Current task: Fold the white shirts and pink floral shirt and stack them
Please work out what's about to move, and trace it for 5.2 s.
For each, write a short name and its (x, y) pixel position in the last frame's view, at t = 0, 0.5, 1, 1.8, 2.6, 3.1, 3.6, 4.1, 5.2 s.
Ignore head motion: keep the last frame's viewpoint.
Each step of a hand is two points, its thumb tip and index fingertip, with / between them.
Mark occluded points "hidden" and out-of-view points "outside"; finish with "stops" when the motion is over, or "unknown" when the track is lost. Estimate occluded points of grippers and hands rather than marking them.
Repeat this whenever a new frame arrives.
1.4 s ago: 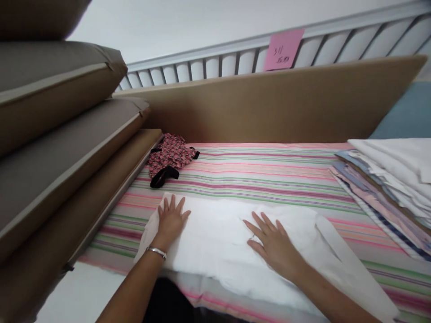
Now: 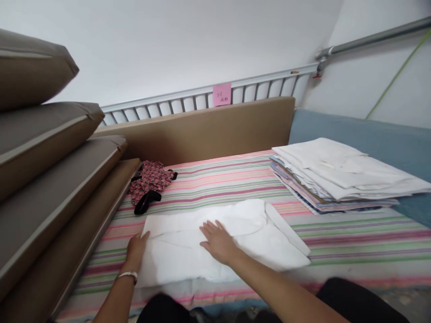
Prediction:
white shirt: (219, 242) (234, 236) (269, 244) (258, 239) (261, 238) (257, 235) (250, 234) stops
left hand: (148, 231)/(148, 234) (178, 195)/(174, 199) (256, 234)/(250, 218) (269, 280)/(278, 257) (291, 239)/(284, 231) (286, 225)/(285, 234) (309, 265)/(304, 246) (245, 231)/(241, 217) (239, 234)/(232, 218)
right hand: (201, 242)/(199, 226) (214, 211)/(207, 208) (262, 213)/(257, 208) (255, 199)/(251, 199) (286, 213)/(278, 201) (301, 250)/(295, 227) (296, 222)/(288, 221) (261, 235)/(254, 220) (256, 213)/(254, 202)

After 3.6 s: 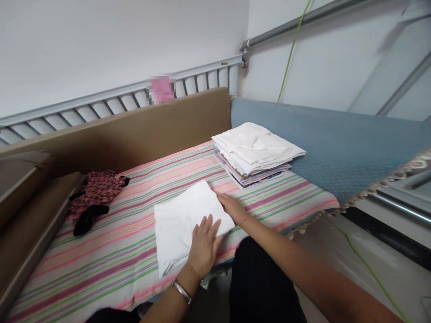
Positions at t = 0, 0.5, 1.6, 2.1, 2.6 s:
left hand: (219, 237)/(220, 221) (179, 223)/(178, 211) (181, 226)/(175, 213) (144, 252)/(141, 237) (120, 306)/(120, 289)
right hand: (219, 203)/(214, 204) (187, 223)/(185, 211) (197, 202)/(196, 193) (210, 198)/(214, 202) (201, 202)/(204, 207)

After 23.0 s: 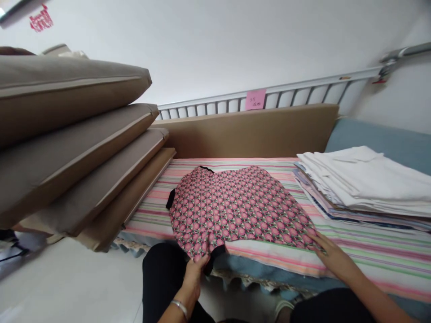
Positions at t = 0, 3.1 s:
pink floral shirt with black trim: (236, 208) (238, 193)
left hand: (208, 251)/(206, 248) (177, 209)/(178, 213)
right hand: (313, 245)/(303, 237) (297, 204)/(297, 210)

